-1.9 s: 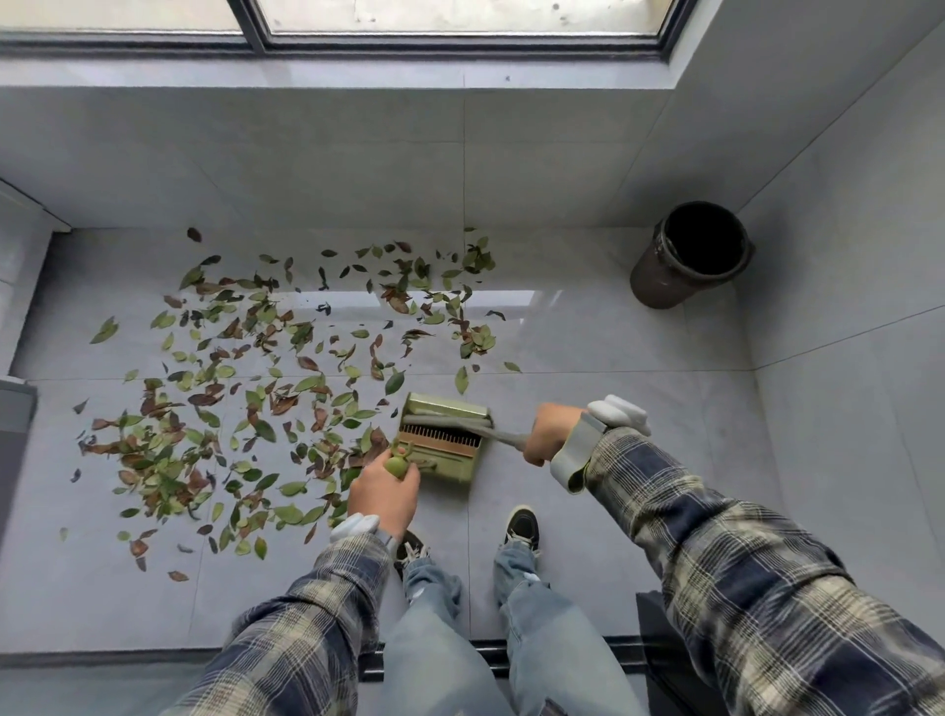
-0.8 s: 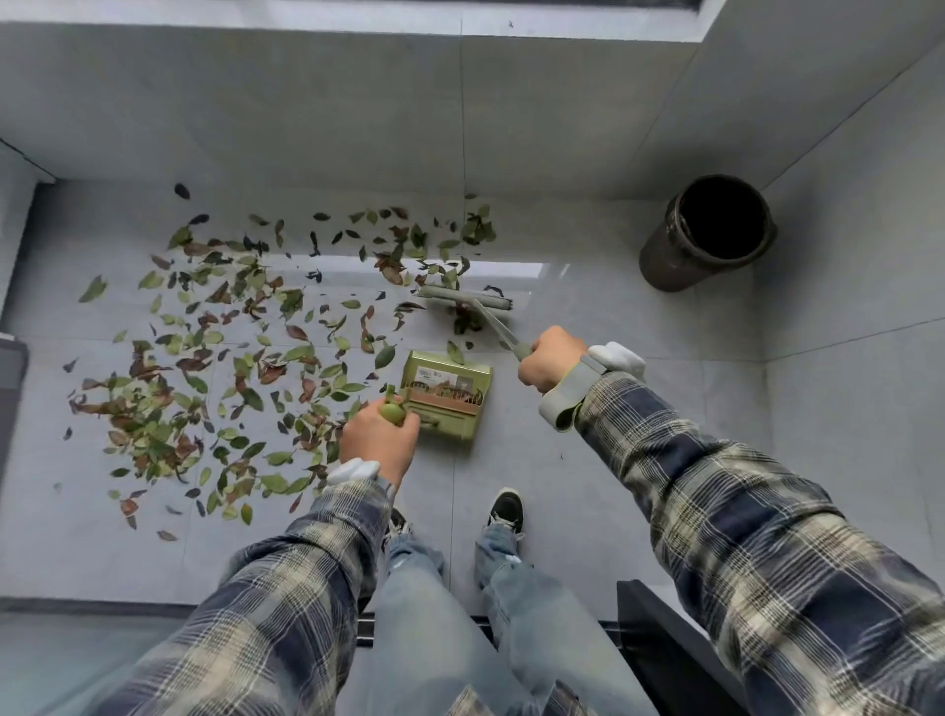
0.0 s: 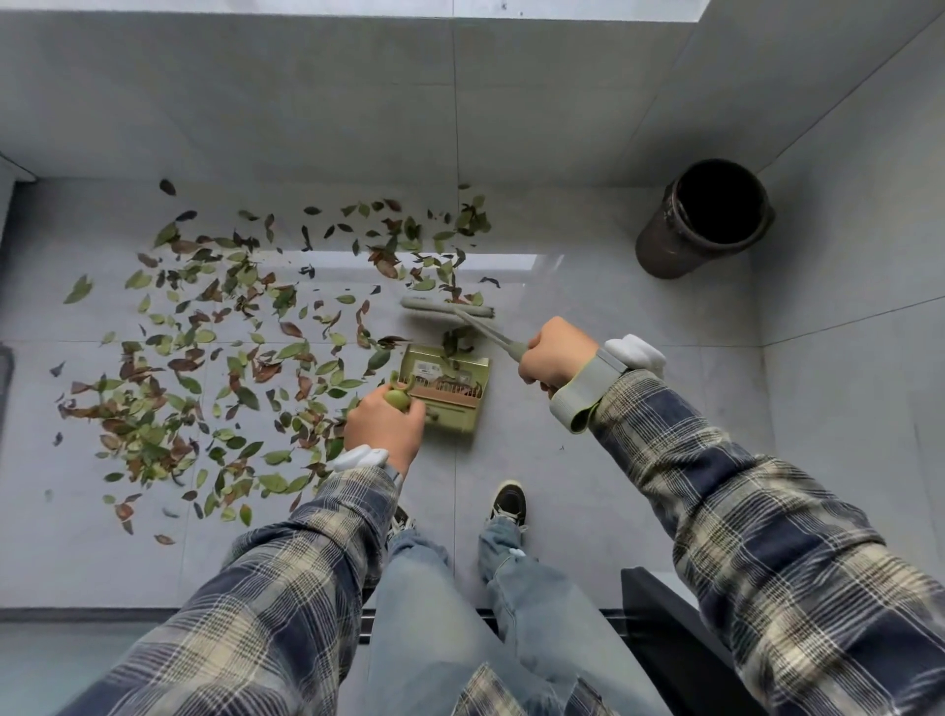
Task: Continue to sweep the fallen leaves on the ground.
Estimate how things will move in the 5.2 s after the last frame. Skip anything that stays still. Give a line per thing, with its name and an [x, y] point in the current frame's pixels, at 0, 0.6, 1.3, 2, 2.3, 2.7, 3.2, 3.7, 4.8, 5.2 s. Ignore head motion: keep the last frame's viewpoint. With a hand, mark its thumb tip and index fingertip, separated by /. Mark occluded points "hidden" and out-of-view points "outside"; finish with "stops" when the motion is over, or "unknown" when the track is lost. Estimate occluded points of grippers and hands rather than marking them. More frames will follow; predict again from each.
green long-handled dustpan: [440, 391] [439, 397] [441, 398] [451, 415] [460, 412] [459, 408] [451, 407] [438, 415] [435, 407] [444, 414]
grey-green broom: [471, 320] [468, 363] [470, 370] [516, 356] [501, 368] [497, 359] [492, 332] [472, 355] [479, 334] [477, 393]
left hand: [412, 398]/[404, 405] [411, 397]/[403, 405] [415, 397]/[406, 407] [418, 426]/[409, 437] [424, 421]/[416, 429] [427, 416]/[416, 425] [417, 416]/[411, 421] [403, 432]/[398, 444] [402, 416]/[399, 423] [408, 421]/[405, 426]
right hand: [533, 373]/[532, 370] [534, 392]/[534, 389] [534, 412]/[535, 411] [548, 434]/[554, 430] [576, 410]/[578, 407] [544, 434]/[545, 435] [549, 390]/[552, 390] [516, 411]/[528, 404] [543, 367]/[548, 368] [545, 422]/[548, 408]

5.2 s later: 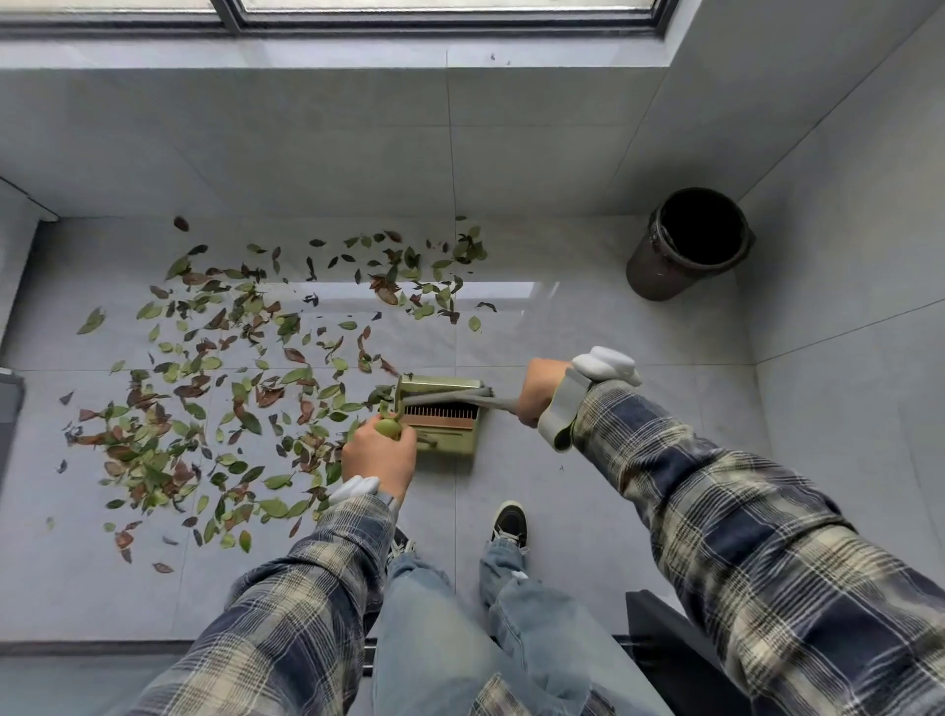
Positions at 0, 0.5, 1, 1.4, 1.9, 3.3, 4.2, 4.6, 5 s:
green long-handled dustpan: [437, 421] [459, 413] [443, 332] [400, 280] [382, 257] stops
grey-green broom: [467, 397] [526, 347] [478, 264] [427, 201] [406, 220] [397, 184] [391, 187] [396, 193] [391, 203]
left hand: [403, 427]/[400, 433] [418, 419]/[418, 435] [392, 327]/[392, 347] [365, 281]/[363, 298] [357, 274]/[353, 284] [359, 266]/[352, 277] stops
right hand: [531, 423]/[533, 411] [598, 363]/[604, 361] [529, 302]/[539, 301] [470, 240]/[478, 250] [454, 261]/[460, 264] [448, 220]/[449, 232] [444, 215]/[446, 224] [429, 244]/[437, 256] [448, 217]/[451, 223]

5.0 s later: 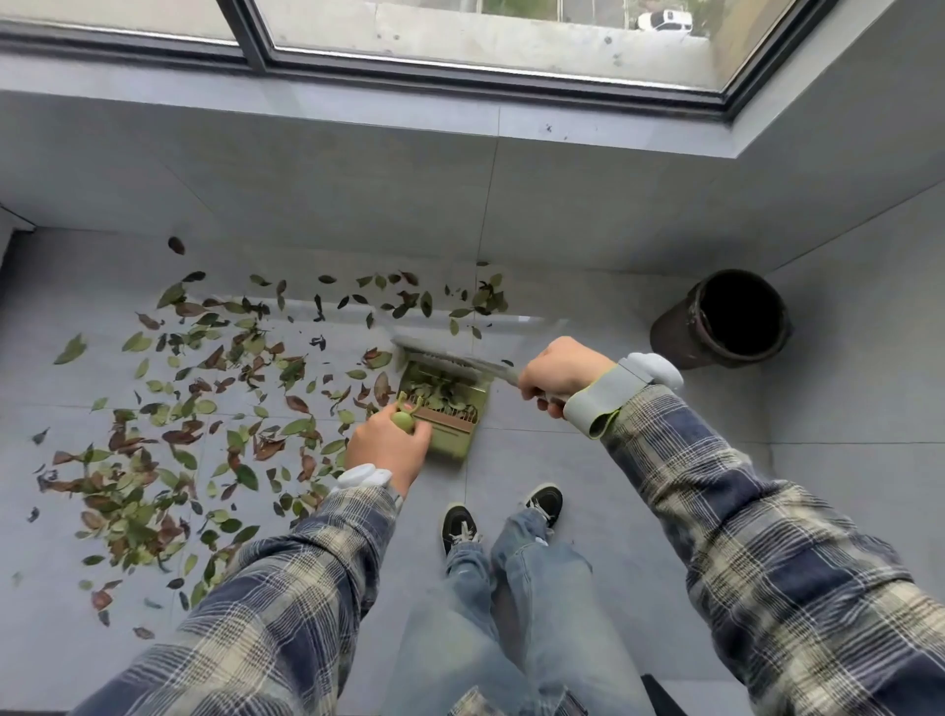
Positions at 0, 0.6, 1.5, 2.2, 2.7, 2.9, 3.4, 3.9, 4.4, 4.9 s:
green long-handled dustpan: [440, 410] [439, 406] [440, 400] [447, 401] [446, 399] [445, 402] [450, 413] [473, 433] [497, 443] [494, 446]
grey-green broom: [464, 363] [467, 346] [480, 302] [478, 310] [469, 357] [469, 340] [489, 372] [547, 364] [543, 399] [523, 428]
left hand: [420, 422]/[410, 434] [420, 418]/[412, 428] [421, 414]/[413, 421] [426, 415]/[414, 429] [426, 414]/[416, 427] [425, 415]/[415, 425] [424, 423]/[415, 437] [450, 452]/[437, 454] [472, 455]/[459, 454] [472, 456]/[460, 458]
right hand: [531, 392]/[532, 393] [510, 406]/[515, 406] [497, 369]/[501, 372] [512, 370]/[515, 375] [537, 373]/[540, 372] [526, 385]/[529, 385] [560, 394]/[565, 394] [573, 435]/[581, 435] [600, 437]/[610, 432] [602, 454]/[614, 458]

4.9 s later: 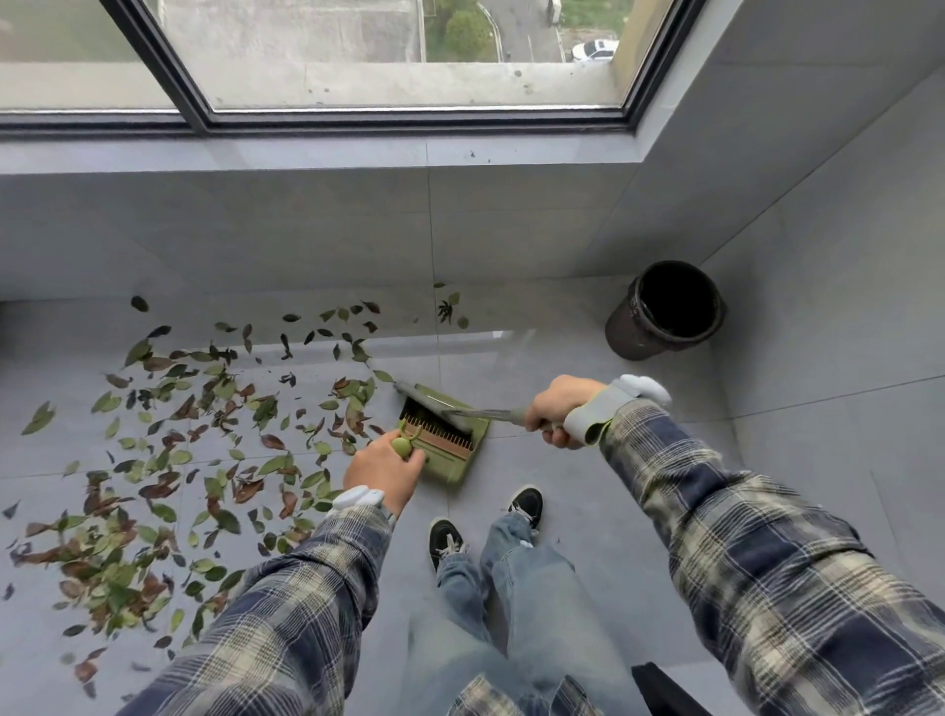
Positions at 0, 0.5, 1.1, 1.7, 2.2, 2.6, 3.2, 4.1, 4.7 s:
green long-handled dustpan: [440, 435] [446, 375] [462, 278] [450, 275] [449, 272] [451, 275] [448, 270] stops
grey-green broom: [459, 412] [485, 313] [484, 213] [467, 238] [471, 203] [470, 230] [470, 216] [454, 214] [465, 197]
left hand: [420, 447]/[410, 451] [422, 379]/[419, 390] [435, 294]/[432, 305] [432, 284]/[428, 296] [433, 283]/[429, 293] stops
right hand: [532, 426]/[542, 427] [542, 364]/[549, 367] [526, 252]/[527, 259] [527, 263]/[531, 259] [511, 235]/[520, 240] [534, 238]/[535, 230] [516, 266]/[523, 266] [511, 260]/[509, 268] [520, 219]/[523, 216]

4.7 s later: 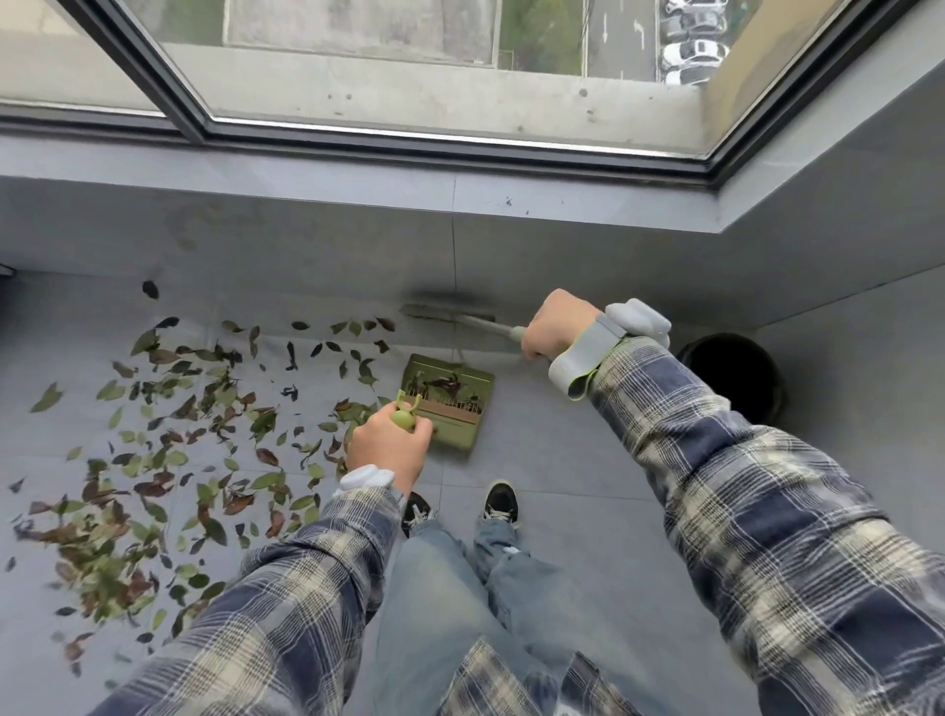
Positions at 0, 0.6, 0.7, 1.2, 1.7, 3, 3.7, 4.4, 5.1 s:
green long-handled dustpan: [444, 403] [445, 413] [447, 416] [457, 442] [423, 564] outside outside outside outside
grey-green broom: [470, 320] [468, 369] [471, 370] [497, 437] [474, 555] outside outside outside outside
left hand: [420, 418]/[413, 430] [417, 423]/[411, 439] [415, 433]/[410, 445] [411, 462]/[406, 467] [372, 564]/[372, 578] outside outside outside outside
right hand: [535, 359]/[540, 354] [552, 381]/[553, 378] [551, 391]/[551, 392] [568, 457]/[576, 457] [543, 608]/[549, 613] outside outside outside outside

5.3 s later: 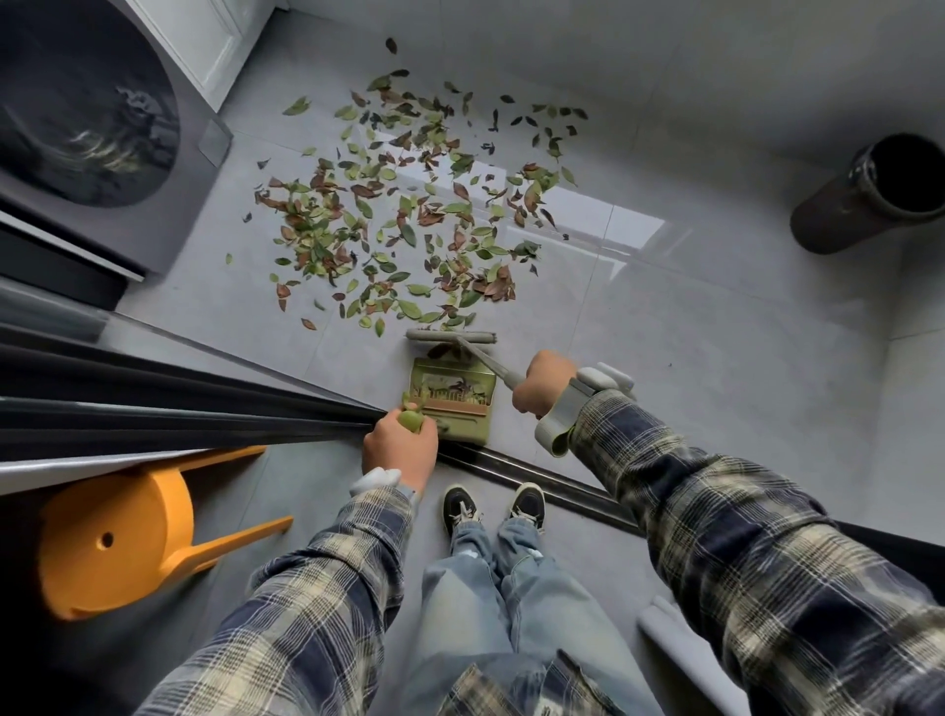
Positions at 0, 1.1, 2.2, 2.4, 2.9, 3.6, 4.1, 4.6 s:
green long-handled dustpan: [449, 402] [452, 402] [438, 397] [429, 398] [425, 395] [443, 330] [445, 306] [431, 292]
grey-green broom: [471, 350] [484, 373] [470, 353] [457, 343] [460, 354] [475, 281] [475, 281] [459, 207]
left hand: [419, 419]/[419, 427] [425, 409]/[425, 420] [410, 406]/[414, 420] [408, 406]/[411, 419] [401, 400]/[402, 417] [416, 346]/[417, 356] [419, 324]/[418, 334] [411, 305]/[406, 315]
right hand: [523, 396]/[529, 397] [562, 395]/[566, 391] [534, 394]/[537, 394] [510, 404]/[518, 414] [530, 384]/[536, 380] [522, 328]/[527, 331] [527, 344]/[529, 334] [505, 258]/[508, 260]

